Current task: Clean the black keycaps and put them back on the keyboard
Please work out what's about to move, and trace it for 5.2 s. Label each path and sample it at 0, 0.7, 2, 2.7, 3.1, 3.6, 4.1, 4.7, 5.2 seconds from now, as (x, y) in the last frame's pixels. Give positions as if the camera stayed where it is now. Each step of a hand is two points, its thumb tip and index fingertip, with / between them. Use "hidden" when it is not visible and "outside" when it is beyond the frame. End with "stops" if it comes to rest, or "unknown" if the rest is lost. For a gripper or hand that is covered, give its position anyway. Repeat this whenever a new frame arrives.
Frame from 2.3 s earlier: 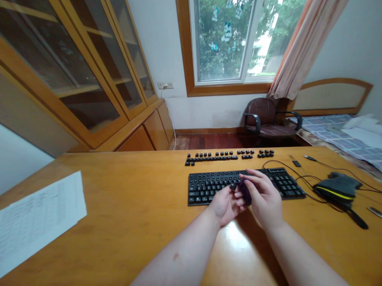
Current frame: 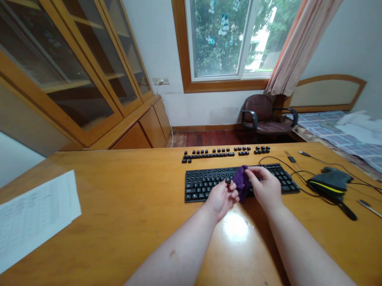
purple cleaning cloth: (241, 183) (237, 190) (242, 200) (243, 201) (242, 200) (238, 203) (238, 202) (238, 198) (235, 196)
right hand: (249, 171)/(249, 172) (240, 175)/(236, 173) (235, 186)/(234, 183) (233, 187)/(232, 185) (233, 187)/(231, 184) (230, 186)/(231, 184) (231, 184)/(235, 186) (234, 177)/(233, 182) (231, 183)/(229, 177)

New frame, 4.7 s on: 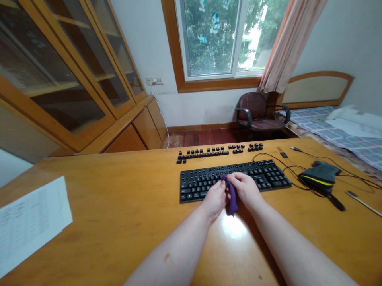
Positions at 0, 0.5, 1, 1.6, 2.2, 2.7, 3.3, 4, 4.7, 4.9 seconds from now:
purple cleaning cloth: (232, 196) (229, 194) (230, 194) (230, 194) (238, 194) (235, 193) (228, 186) (224, 185) stops
black keycap: hidden (222, 177) (222, 179) (222, 178) (221, 178) (224, 179) (206, 168) (191, 177) stops
left hand: (226, 180)/(231, 181) (224, 178)/(226, 176) (224, 178)/(226, 177) (223, 178)/(226, 179) (221, 179)/(225, 182) (221, 178)/(226, 182) (207, 173)/(204, 166) (192, 179)/(193, 176) (193, 181)/(193, 179) (193, 181)/(193, 179)
right hand: (227, 175)/(227, 181) (225, 181)/(223, 176) (226, 178)/(224, 181) (226, 178)/(225, 181) (237, 177)/(234, 175) (226, 181)/(225, 178) (229, 184)/(226, 181) (228, 182)/(224, 183) stops

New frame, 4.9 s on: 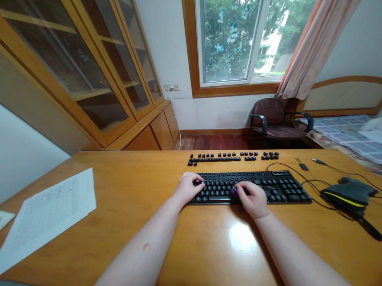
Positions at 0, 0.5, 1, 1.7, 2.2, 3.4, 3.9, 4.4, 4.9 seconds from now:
purple cleaning cloth: (234, 191) (234, 191) (234, 192) (234, 191) (234, 191) (234, 193) (238, 190) (230, 198) (232, 198)
black keycap: (195, 164) (195, 164) (195, 164) (195, 164) (195, 164) (195, 163) (219, 183) (225, 187) (226, 188)
left hand: (203, 184)/(203, 183) (203, 184)/(203, 183) (203, 185)/(203, 183) (204, 184)/(203, 183) (198, 178)/(198, 178) (195, 166)/(194, 165) (219, 187)/(217, 184) (225, 190)/(223, 185) (226, 192)/(224, 187)
right hand: (238, 187)/(235, 190) (238, 187)/(236, 190) (238, 187)/(236, 190) (239, 187)/(237, 190) (238, 187)/(236, 190) (239, 187)/(236, 190) (243, 183)/(245, 179) (233, 184)/(236, 181) (235, 183)/(234, 180)

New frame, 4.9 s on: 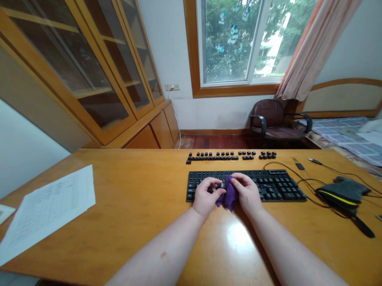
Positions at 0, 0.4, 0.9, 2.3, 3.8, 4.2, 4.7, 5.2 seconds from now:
purple cleaning cloth: (229, 195) (229, 198) (221, 198) (224, 201) (225, 192) (224, 193) (224, 193) (226, 198)
right hand: (232, 180)/(232, 178) (231, 182)/(229, 184) (225, 192)/(224, 189) (226, 190)/(227, 189) (227, 184)/(224, 183) (225, 188)/(222, 181) (224, 188)/(222, 184) (225, 187)/(222, 187)

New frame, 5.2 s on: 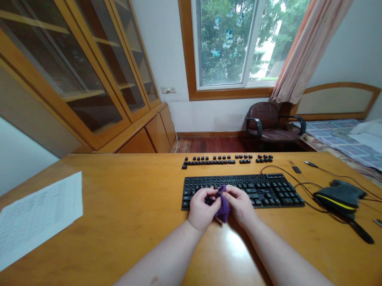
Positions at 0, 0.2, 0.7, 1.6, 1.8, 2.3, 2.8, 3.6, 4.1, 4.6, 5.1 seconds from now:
black keycap: (218, 193) (219, 193) (219, 191) hidden hidden (215, 186) (189, 177) (192, 187) (192, 186) (192, 187) hidden
left hand: (217, 198)/(217, 193) (219, 198)/(218, 194) (216, 194)/(219, 186) (219, 195)/(223, 187) (218, 195)/(221, 187) (215, 193)/(215, 183) (187, 179)/(189, 174) (192, 188)/(194, 186) (192, 187)/(194, 186) (193, 188)/(193, 187) (183, 177)/(183, 174)
right hand: (222, 194)/(219, 193) (223, 192)/(220, 194) (229, 187)/(225, 187) (223, 191)/(225, 194) stops

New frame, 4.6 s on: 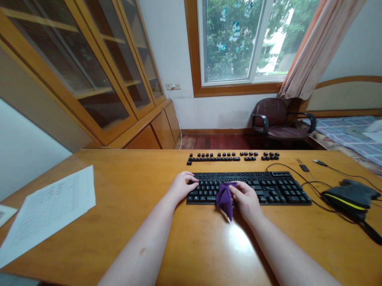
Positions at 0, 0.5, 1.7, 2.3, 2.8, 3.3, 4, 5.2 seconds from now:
wider black keycap: (189, 163) (189, 163) (200, 164) (220, 190) stops
left hand: (197, 183)/(198, 182) (188, 172)/(188, 170) (201, 169)/(199, 162) (220, 196)/(220, 184) (217, 193)/(220, 186) (217, 193)/(219, 186) (218, 194)/(219, 189) (222, 197)/(215, 190)
right hand: (230, 187)/(229, 189) (230, 187)/(228, 188) (230, 186)/(227, 184) (229, 188)/(225, 186) (223, 198)/(220, 192) (222, 197)/(220, 192) (225, 194)/(225, 196) (222, 196)/(217, 190)

